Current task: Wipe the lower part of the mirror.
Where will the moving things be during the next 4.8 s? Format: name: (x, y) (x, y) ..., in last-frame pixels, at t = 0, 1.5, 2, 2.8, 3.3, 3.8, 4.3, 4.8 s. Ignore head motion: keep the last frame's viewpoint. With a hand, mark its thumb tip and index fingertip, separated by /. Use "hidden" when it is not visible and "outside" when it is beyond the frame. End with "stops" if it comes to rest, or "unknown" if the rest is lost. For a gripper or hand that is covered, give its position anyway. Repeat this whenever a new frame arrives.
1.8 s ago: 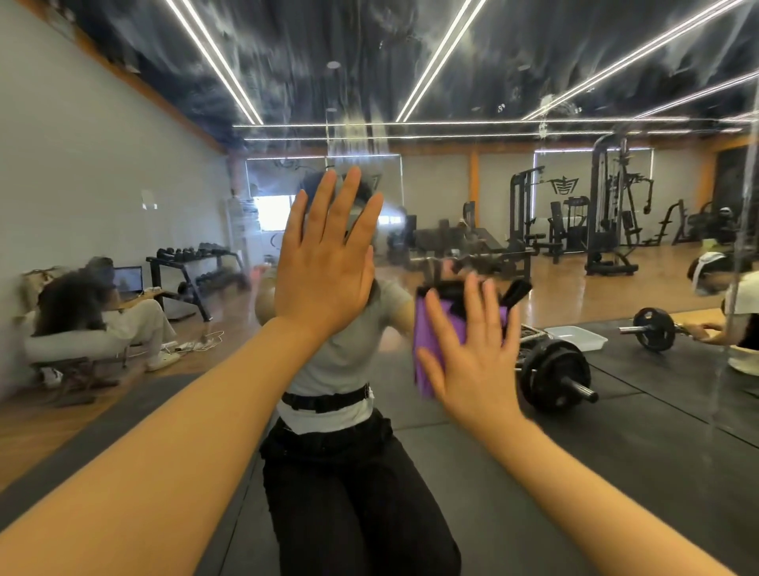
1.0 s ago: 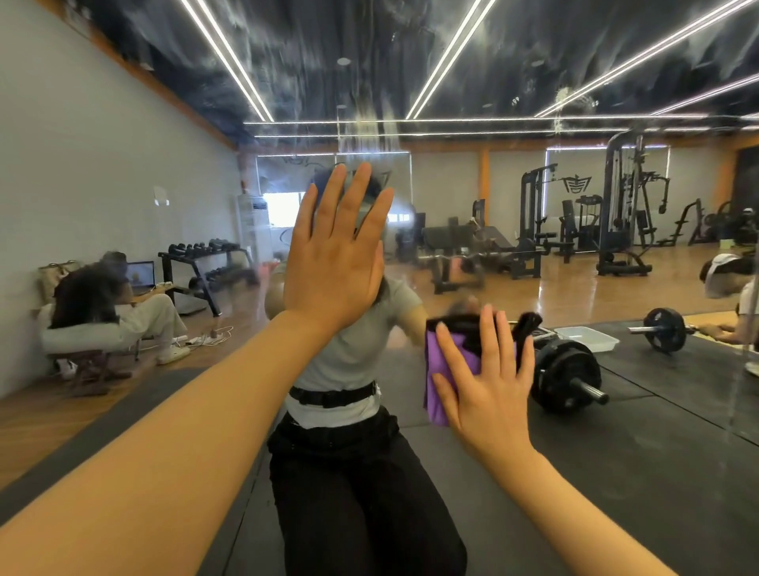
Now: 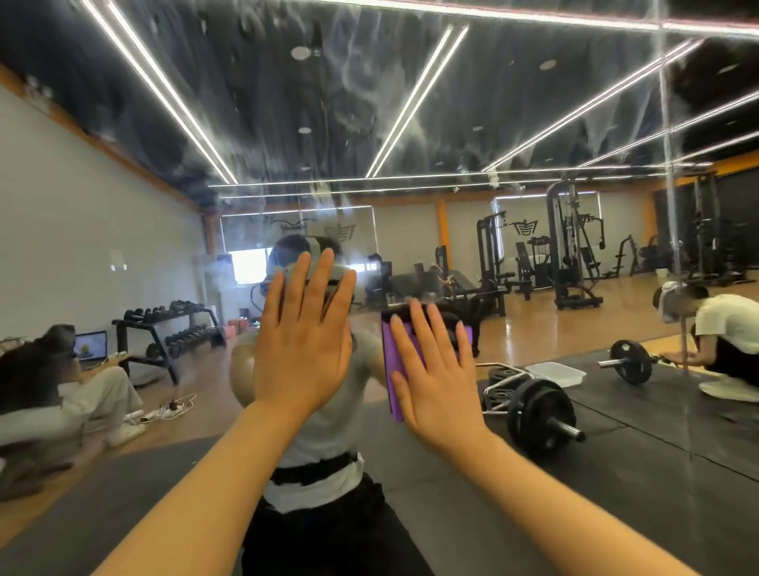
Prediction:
purple and black cleaning cloth: (427, 354) (504, 217) (444, 208) (461, 203) (471, 210) (485, 184) (543, 191) (460, 225)
left hand: (342, 314)/(341, 264) (342, 319)/(342, 264) (350, 271)/(346, 234) (372, 241)/(356, 186) stops
right hand: (393, 362)/(398, 310) (482, 208)/(506, 169) (408, 209)/(423, 161) (431, 199)/(445, 154) (442, 204)/(461, 160) (465, 171)/(492, 132) (525, 181)/(551, 145) (433, 220)/(438, 176)

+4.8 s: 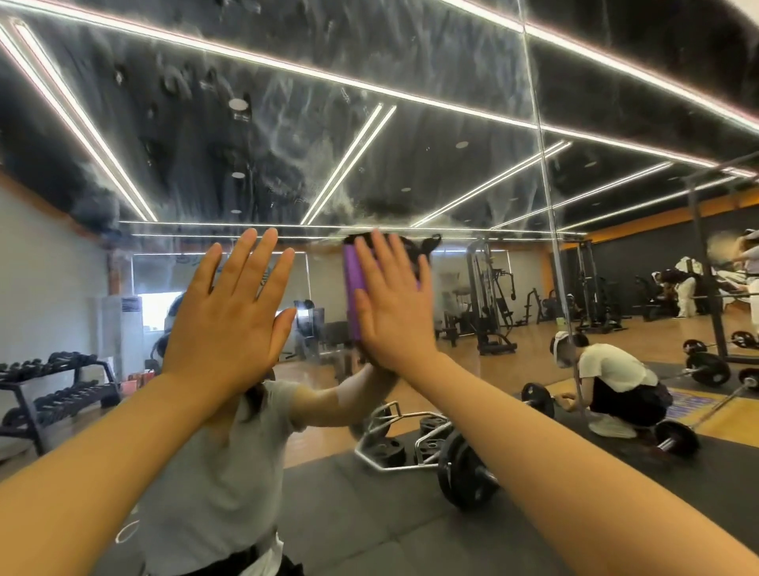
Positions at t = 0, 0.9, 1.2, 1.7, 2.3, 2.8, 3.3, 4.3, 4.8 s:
purple and black cleaning cloth: (384, 287) (443, 343) (373, 415) (419, 416) (446, 410) (480, 379) (475, 371) (500, 277) (501, 274)
left hand: (295, 301)/(281, 243) (294, 303)/(281, 242) (293, 301)/(281, 242) (293, 301)/(281, 241) (351, 339)/(361, 282) (406, 353)/(393, 302) stops
right hand: (359, 282)/(364, 240) (426, 339)/(443, 301) (338, 425)/(347, 369) (397, 411)/(410, 366) (425, 407)/(432, 361) (458, 379)/(463, 332) (453, 383)/(452, 335) (481, 279)/(488, 238) (481, 277)/(487, 236)

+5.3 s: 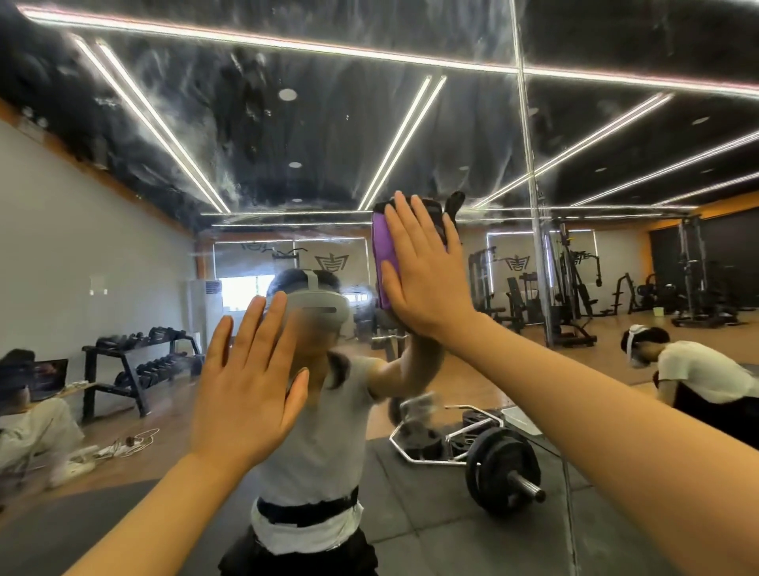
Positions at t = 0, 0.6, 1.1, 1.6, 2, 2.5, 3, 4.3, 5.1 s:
purple and black cleaning cloth: (409, 253) (390, 240) (465, 255) (500, 282) (458, 362) (422, 438) (456, 493) (332, 560) outside
left hand: (303, 365)/(290, 306) (301, 368)/(288, 307) (304, 365)/(289, 305) (303, 364)/(289, 305) (303, 362)/(290, 303) (304, 363)/(290, 302) (256, 493)/(243, 425) (258, 512)/(242, 449) (257, 509)/(243, 447)
right hand: (382, 258)/(388, 209) (361, 239)/(369, 194) (438, 250)/(464, 211) (476, 278)/(501, 241) (429, 366)/(442, 315) (385, 438)/(412, 383) (429, 490)/(455, 440) (298, 567)/(311, 502) outside/(290, 545)

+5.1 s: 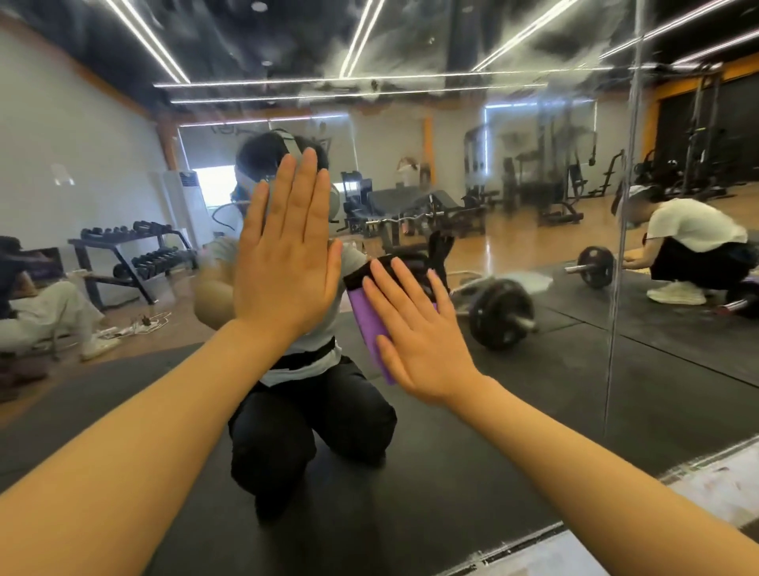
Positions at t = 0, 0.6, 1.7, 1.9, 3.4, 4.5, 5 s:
purple and black cleaning cloth: (396, 314) (407, 312) (399, 312) (391, 305) (290, 373) (189, 269) (136, 290)
left hand: (337, 232)/(318, 161) (385, 353)/(419, 306) (406, 351)/(432, 303) (391, 325)/(415, 281) (302, 408)/(327, 356) (237, 296)/(205, 225) (183, 308)/(132, 239)
right hand: (377, 328)/(368, 274) (414, 330)/(459, 252) (469, 263)/(484, 215) (469, 263)/(484, 215) (391, 314)/(405, 262) (301, 344)/(318, 289) (299, 347)/(320, 291)

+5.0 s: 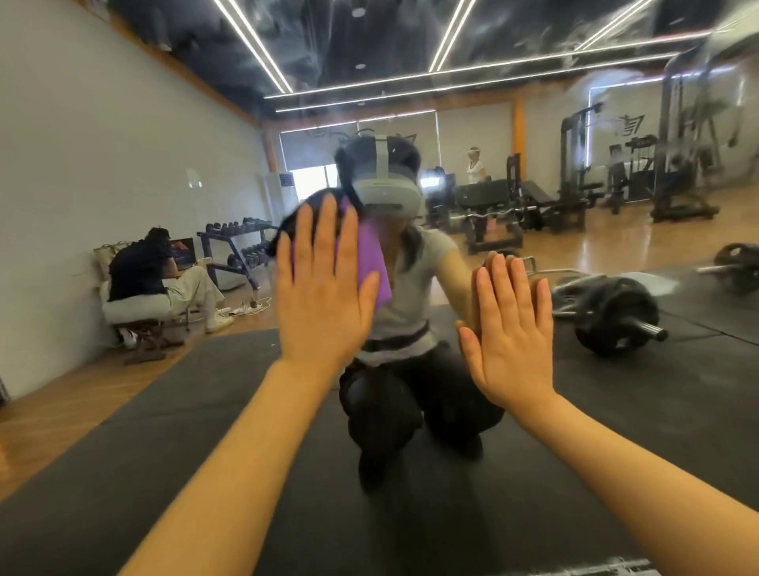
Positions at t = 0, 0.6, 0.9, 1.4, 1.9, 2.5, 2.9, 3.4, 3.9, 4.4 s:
purple and black cleaning cloth: (339, 252) (364, 392) (325, 297) (279, 260) (276, 392) (254, 327) (243, 322) (87, 340) (48, 330) (59, 326)
left hand: (373, 271)/(340, 208) (398, 413)/(388, 352) (362, 313)/(331, 252) (316, 279)/(279, 220) (312, 410)/(294, 353) (289, 342)/(263, 294) (259, 354)/(260, 308) (117, 372)/(93, 312) (59, 368)/(50, 314) (78, 363)/(76, 309)
right hand: (463, 315)/(486, 263) (463, 315)/(485, 261) (464, 315)/(487, 261) (372, 330)/(374, 273) (348, 319)/(348, 266) (347, 318)/(348, 265) (338, 336)/(344, 275) (273, 363)/(276, 293) (241, 361)/(272, 300) (214, 371)/(264, 295)

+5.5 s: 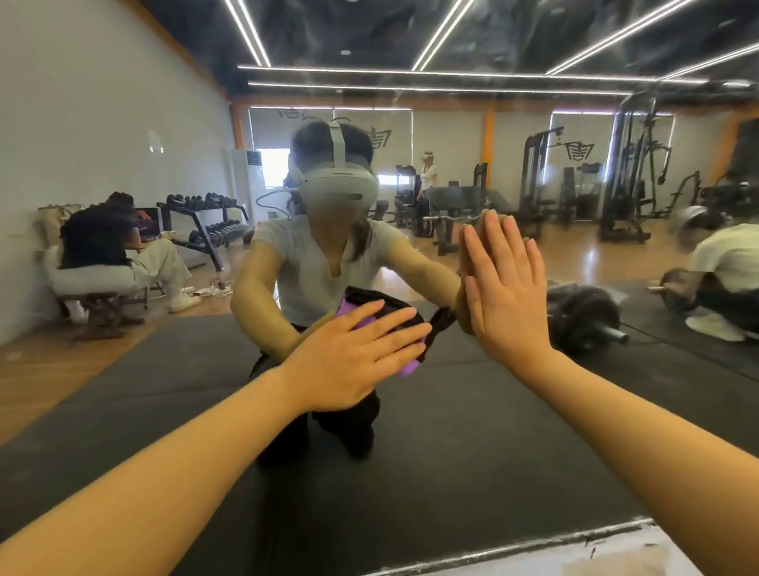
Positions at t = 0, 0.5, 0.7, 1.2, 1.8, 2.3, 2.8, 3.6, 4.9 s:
purple and black cleaning cloth: (383, 334) (376, 336) (357, 265) (313, 291) (304, 275) (270, 313) (259, 312) (217, 347) (115, 354)
left hand: (379, 363)/(418, 334) (375, 367)/(416, 331) (368, 279)/(397, 240) (326, 305)/(357, 260) (321, 300)/(339, 246) (290, 331)/(305, 278) (285, 334)/(293, 276) (237, 365)/(248, 311) (154, 376)/(129, 307)
right hand: (472, 271)/(475, 222) (471, 271)/(476, 224) (470, 271)/(476, 223) (468, 271)/(476, 226) (381, 311)/(398, 260) (378, 312)/(399, 262) (376, 311)/(397, 261) (377, 314)/(397, 262) (217, 299)/(235, 242)

